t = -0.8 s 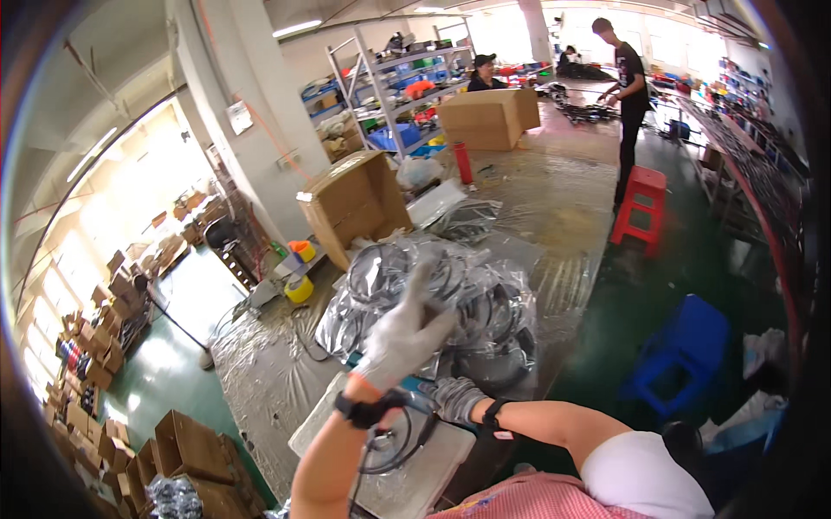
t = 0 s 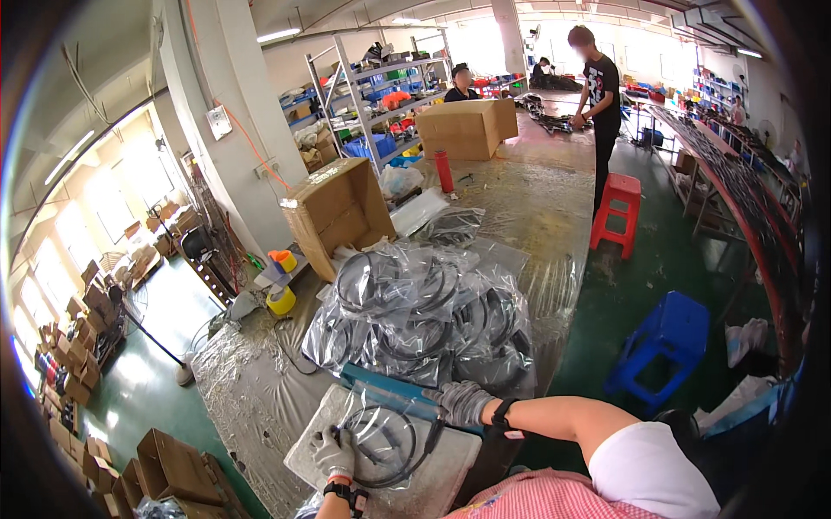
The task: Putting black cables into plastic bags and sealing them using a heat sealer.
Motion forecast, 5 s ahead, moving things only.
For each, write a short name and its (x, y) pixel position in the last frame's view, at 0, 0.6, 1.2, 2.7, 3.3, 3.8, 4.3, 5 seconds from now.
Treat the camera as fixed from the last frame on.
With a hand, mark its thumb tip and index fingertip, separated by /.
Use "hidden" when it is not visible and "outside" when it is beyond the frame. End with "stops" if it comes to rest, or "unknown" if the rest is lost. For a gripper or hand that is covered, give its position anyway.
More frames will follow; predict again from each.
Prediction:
black cable in clear plastic bag: (383, 444) (384, 442) (386, 447) outside (298, 517) stops
black cable in clear plastic bag: (371, 282) (371, 282) (371, 282) (371, 282) (371, 282) (364, 286) (402, 453) (390, 430)
blue heat sealer: (396, 392) (399, 392) (407, 396) (421, 397) stops
left hand: (344, 435)/(332, 432) (343, 431)/(331, 432) (358, 437)/(343, 437) outside (392, 480)/(364, 468) (366, 436)/(350, 425) (323, 446)/(344, 422) (285, 422)/(299, 427)
right hand: (439, 412)/(428, 393) (438, 409)/(428, 390) (447, 408)/(440, 395) (508, 423)/(510, 412) (424, 302)/(428, 292) (342, 227)/(340, 229) (230, 402)/(258, 396) (405, 467)/(409, 457)

